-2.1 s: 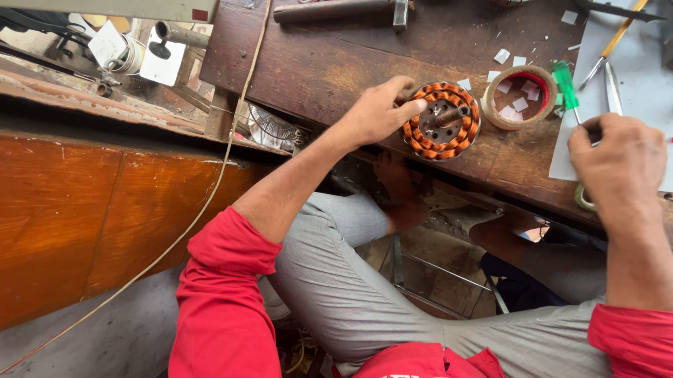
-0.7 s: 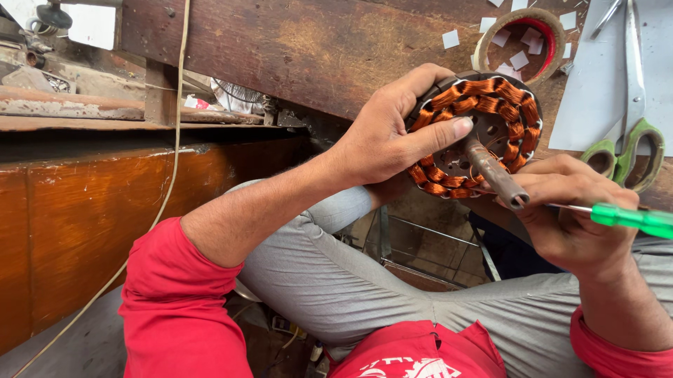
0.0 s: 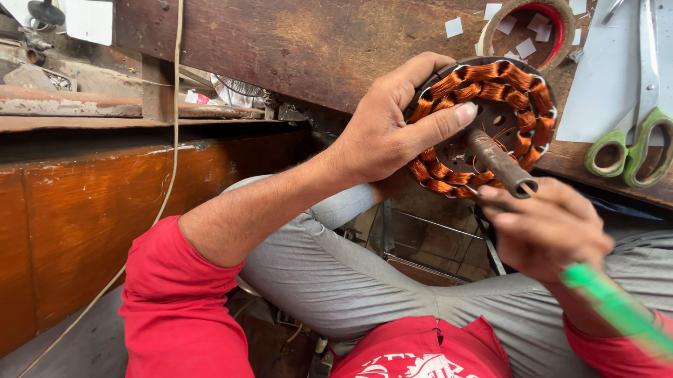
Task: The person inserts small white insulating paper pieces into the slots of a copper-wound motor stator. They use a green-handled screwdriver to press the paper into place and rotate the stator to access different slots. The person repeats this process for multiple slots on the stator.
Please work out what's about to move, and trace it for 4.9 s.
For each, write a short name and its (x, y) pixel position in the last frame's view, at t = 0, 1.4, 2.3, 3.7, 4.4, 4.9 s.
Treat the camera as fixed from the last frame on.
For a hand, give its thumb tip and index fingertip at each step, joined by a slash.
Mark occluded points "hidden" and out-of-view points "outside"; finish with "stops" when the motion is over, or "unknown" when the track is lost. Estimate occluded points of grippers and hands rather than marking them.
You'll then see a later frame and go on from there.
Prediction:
copper-wound motor stator: (481, 128) (493, 124) (478, 118) (489, 88) (447, 64) (454, 63)
green-handled screwdriver: (584, 279) (660, 295) (502, 196) (579, 44) (594, 86) (580, 97)
left hand: (467, 115)/(470, 86) (467, 113)/(468, 88) (451, 98)/(461, 88) (471, 108)/(470, 63) (437, 67)/(427, 31) (450, 61)/(447, 25)
right hand: (495, 206)/(503, 210) (528, 225)/(545, 209) (486, 188)/(511, 144) (505, 90)/(522, 61) (511, 59)/(539, 57) (504, 55)/(532, 58)

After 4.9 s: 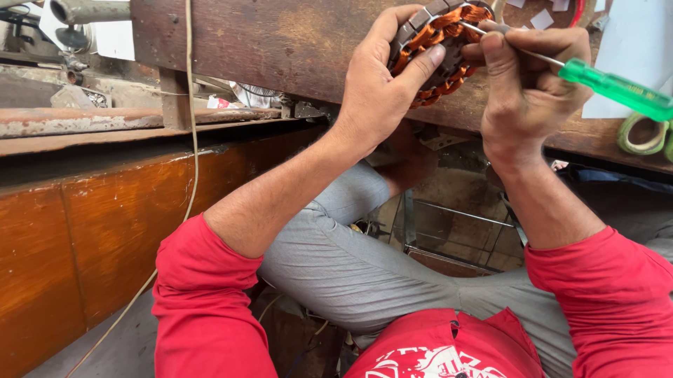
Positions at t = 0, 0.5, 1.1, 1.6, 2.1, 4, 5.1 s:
copper-wound motor stator: (444, 53) (440, 54) (442, 55) (448, 56) (441, 67) (456, 87) (523, 127)
green-handled screwdriver: (575, 72) (553, 93) (525, 109) (565, 99) (621, 132) hidden (616, 25)
left hand: (439, 52)/(432, 17) (440, 45)/(435, 11) (442, 43)/(441, 9) (444, 53)/(436, 10) (439, 58)/(430, 17) (454, 92)/(442, 38) (522, 116)/(520, 76)
right hand: (492, 39)/(522, 39) (486, 46)/(512, 48) (471, 56)/(493, 62) (475, 46)/(503, 55) (533, 56)/(550, 48) unknown

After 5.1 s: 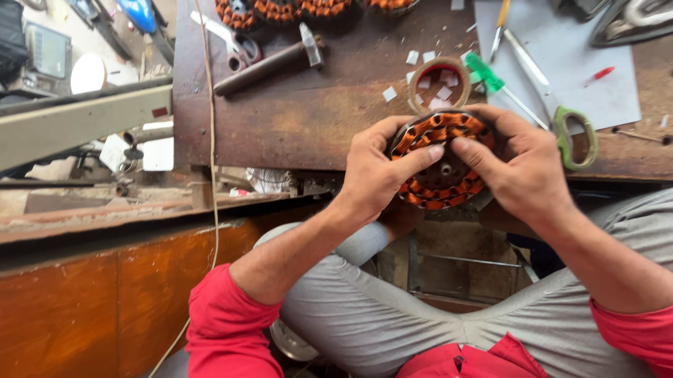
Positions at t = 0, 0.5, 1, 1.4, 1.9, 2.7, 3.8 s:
copper-wound motor stator: (444, 160) (448, 164) (449, 166) (447, 169) (448, 167) (445, 166) (369, 137)
left hand: (437, 151)/(433, 126) (414, 144)/(417, 113) (415, 151)/(409, 103) (413, 146)/(421, 110) (417, 158)/(418, 113) (394, 142)/(409, 148) (374, 129)/(368, 117)
right hand: (459, 144)/(461, 111) (485, 138)/(465, 121) (484, 141)/(468, 124) (484, 150)/(478, 125) (475, 157)/(476, 127) (492, 152)/(488, 122) (434, 167)/(433, 140)

